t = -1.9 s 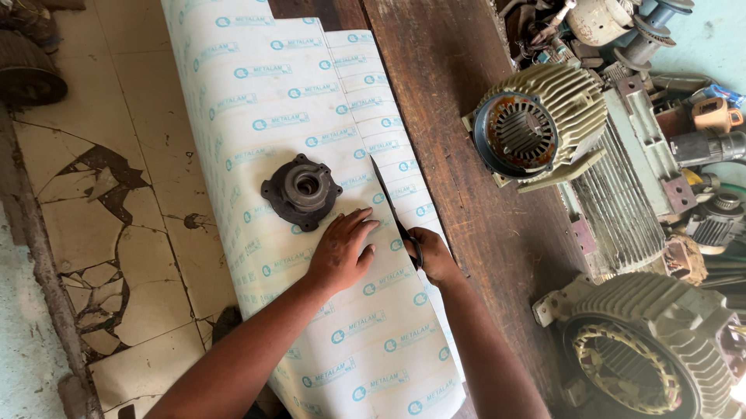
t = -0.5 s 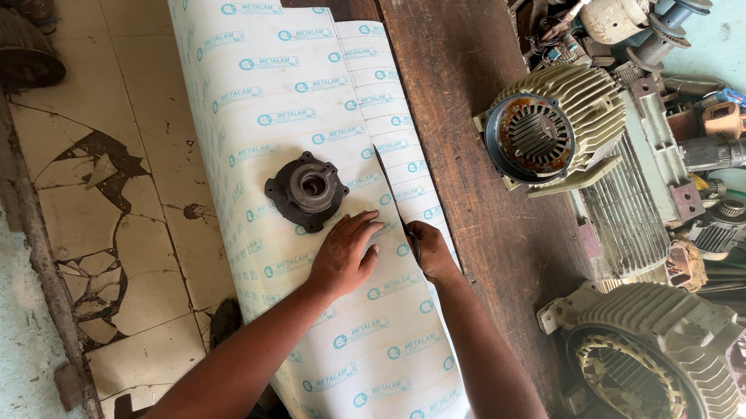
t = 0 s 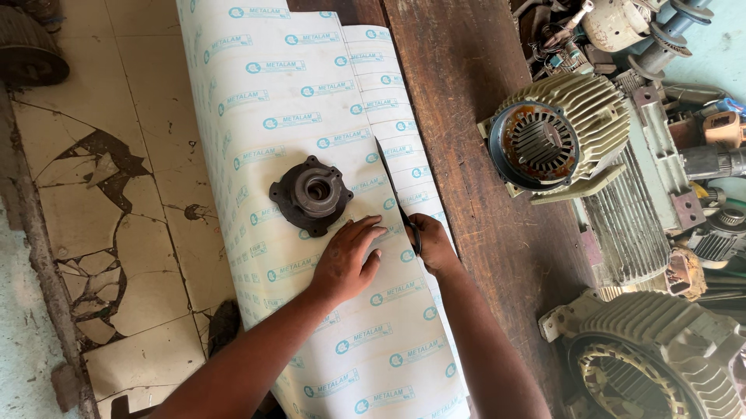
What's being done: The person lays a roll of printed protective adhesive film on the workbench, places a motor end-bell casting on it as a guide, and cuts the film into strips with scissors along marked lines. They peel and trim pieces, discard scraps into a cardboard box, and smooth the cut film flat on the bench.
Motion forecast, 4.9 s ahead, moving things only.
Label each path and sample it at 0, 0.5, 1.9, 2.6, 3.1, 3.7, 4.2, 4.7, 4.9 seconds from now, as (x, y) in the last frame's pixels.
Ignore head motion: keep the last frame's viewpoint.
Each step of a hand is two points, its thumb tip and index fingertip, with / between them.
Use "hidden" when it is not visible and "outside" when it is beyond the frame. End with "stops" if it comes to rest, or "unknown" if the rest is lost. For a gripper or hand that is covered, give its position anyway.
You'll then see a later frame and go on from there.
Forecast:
black-handled scissors: (401, 211) (400, 210) (396, 194) (393, 191) (394, 198) (385, 180) (388, 186) (384, 178) (385, 176)
left hand: (377, 252)/(382, 230) (376, 252)/(381, 231) (373, 250)/(377, 229) (335, 150)/(337, 147) (327, 152)/(331, 154) stops
right hand: (398, 226)/(399, 228) (397, 227)/(399, 231) (393, 209)/(395, 212) (391, 207)/(393, 211) (391, 215)/(395, 217) (382, 196)/(384, 201) (387, 204)/(391, 209) (381, 196)/(384, 199) (382, 193)/(385, 196)

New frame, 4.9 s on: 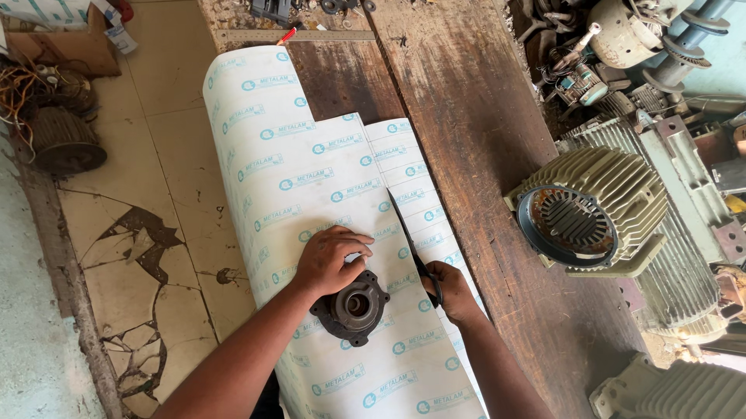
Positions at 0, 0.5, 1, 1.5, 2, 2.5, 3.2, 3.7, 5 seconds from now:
black-handled scissors: (417, 260) (418, 258) (414, 247) (409, 237) (410, 237) (407, 226) (408, 225) (405, 219) (401, 208)
right hand: (416, 279)/(419, 279) (417, 277)/(420, 277) (413, 265)/(419, 269) (410, 255)/(413, 259) (411, 256)/(414, 259) (406, 244)/(410, 248) (406, 245)/(412, 249) (404, 236)/(409, 241) (401, 226)/(406, 231)

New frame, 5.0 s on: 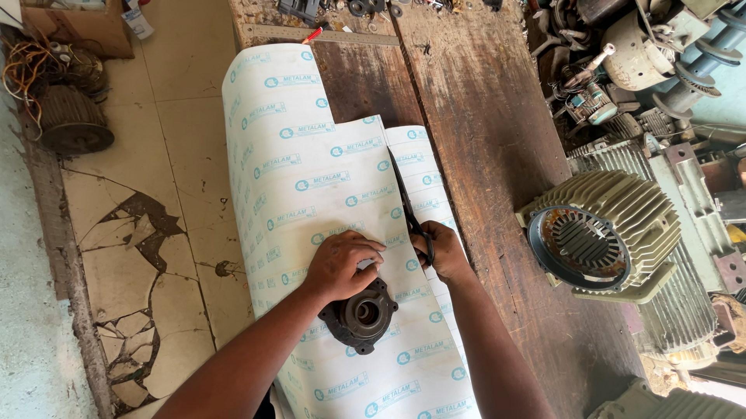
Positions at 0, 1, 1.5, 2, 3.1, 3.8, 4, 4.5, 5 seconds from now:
black-handled scissors: (410, 216) (407, 205) (407, 201) (406, 193) (401, 183) (408, 169) (430, 157) (441, 329) (431, 378)
left hand: (375, 266)/(375, 264) (374, 264)/(374, 262) (375, 264)/(375, 262) (376, 263)/(375, 262) (375, 264)/(375, 262) (373, 264)/(376, 261) (373, 264)/(374, 261) (370, 258)/(373, 257) (395, 295)/(393, 265)
right hand: (409, 235)/(414, 240) (404, 221)/(408, 225) (404, 217)/(408, 221) (402, 210)/(407, 214) (399, 199)/(402, 201) (401, 186)/(405, 187) (416, 179)/(422, 179) (427, 354)/(433, 357) (410, 405)/(416, 405)

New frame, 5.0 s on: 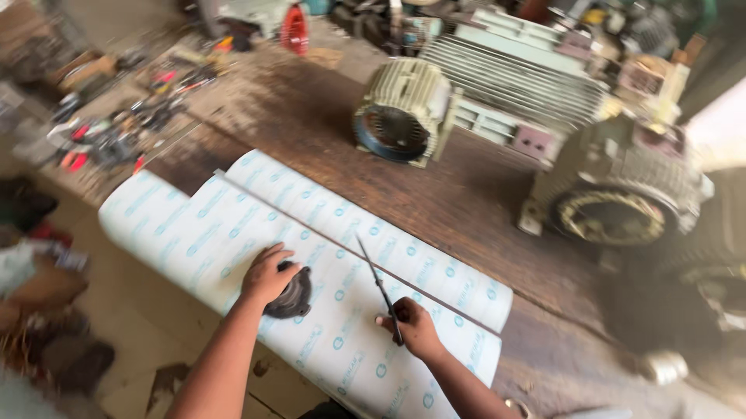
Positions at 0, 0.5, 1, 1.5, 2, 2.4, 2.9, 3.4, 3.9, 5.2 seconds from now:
black-handled scissors: (382, 291) (397, 321) (395, 327) (395, 325) (386, 324) (316, 276) (293, 286) (281, 298) (263, 293) (250, 322)
long narrow strip of white printed film: (382, 242) (382, 242) (382, 242) (382, 242) (382, 242) (382, 242) (388, 245) (391, 248) (381, 240) (151, 217)
left hand: (305, 261)/(296, 246) (324, 284)/(326, 259) (326, 294)/(331, 268) (326, 289)/(330, 264) (256, 202)/(247, 186) (264, 178)/(255, 150) (271, 176)/(259, 147) (264, 177)/(260, 146) (256, 163)/(264, 159) (20, 325)/(24, 313)
right hand: (378, 319)/(392, 318) (382, 352)/(405, 359) (371, 354)/(402, 362) (371, 349)/(402, 359) (365, 345)/(390, 359) (290, 306)/(315, 313) (262, 315)/(287, 325) (248, 326)/(274, 338) (230, 320)/(259, 326) (229, 359)/(256, 356)

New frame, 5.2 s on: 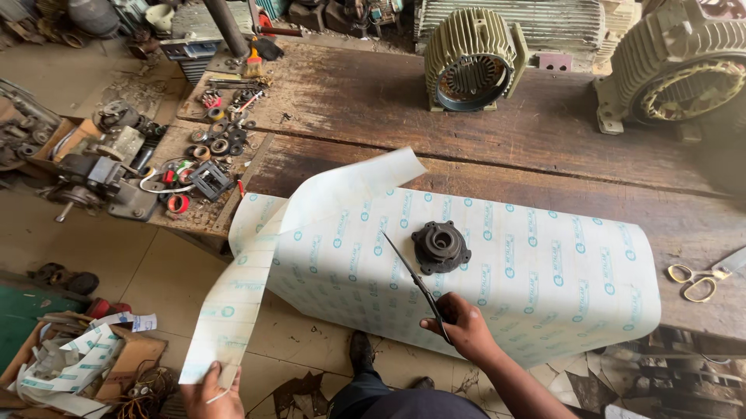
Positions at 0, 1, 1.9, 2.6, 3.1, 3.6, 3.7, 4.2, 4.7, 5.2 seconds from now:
black-handled scissors: (422, 287) (450, 249) (439, 245) (386, 149) (421, 278) (414, 322) (408, 316) (369, 306) (350, 293) (349, 292)
long narrow strip of white printed film: (268, 235) (418, 273) (373, 184) (363, 161) (362, 164) (325, 151) (327, 152) (321, 151) (321, 161) (321, 160)
left hand: (216, 363)/(208, 354) (351, 282)/(381, 295) (347, 121)/(349, 81) (357, 280)/(366, 239) (385, 285)/(394, 253) (396, 264)/(407, 237) (394, 261)/(410, 239) (395, 270)/(409, 251) (399, 268)/(402, 268) (400, 266)/(401, 265)
right hand: (423, 324)/(440, 314) (435, 285)/(442, 270) (429, 287)/(436, 270) (384, 186)/(400, 176) (416, 308)/(428, 306) (401, 360)/(410, 362) (396, 358)/(407, 357) (353, 330)/(357, 335) (336, 310)/(338, 314) (339, 302)/(344, 309)

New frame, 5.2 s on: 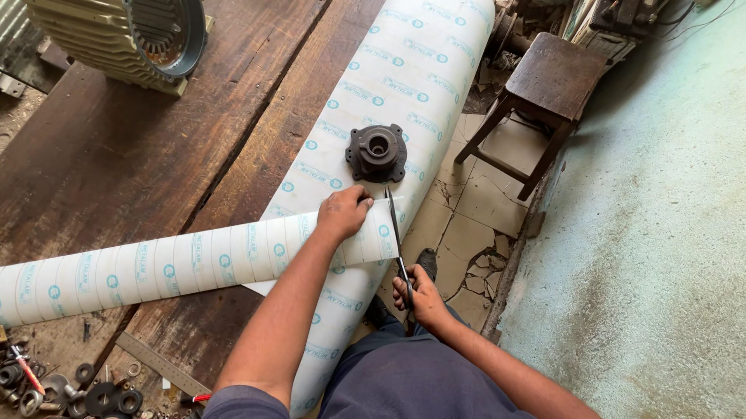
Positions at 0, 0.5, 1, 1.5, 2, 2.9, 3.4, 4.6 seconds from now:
black-handled scissors: (400, 258) (398, 257) (398, 259) (425, 243) (470, 211) (414, 32) stops
long narrow strip of white printed film: (186, 263) (184, 264) (184, 264) (190, 262) (175, 263) (221, 255) (231, 253) (361, 244)
left hand: (371, 200)/(367, 199) (370, 200)/(367, 200) (370, 200)/(368, 201) (363, 219)/(357, 205) (336, 269)/(302, 240) (340, 254)/(320, 291) (362, 242)/(327, 261) outside/(348, 390)
right hand: (394, 276)/(396, 274) (391, 273)/(396, 274) (390, 278)/(401, 278) (426, 274)/(444, 265) (466, 244)/(487, 231) (363, 212)/(327, 200) (351, 221)/(316, 210) (336, 143)/(312, 164)

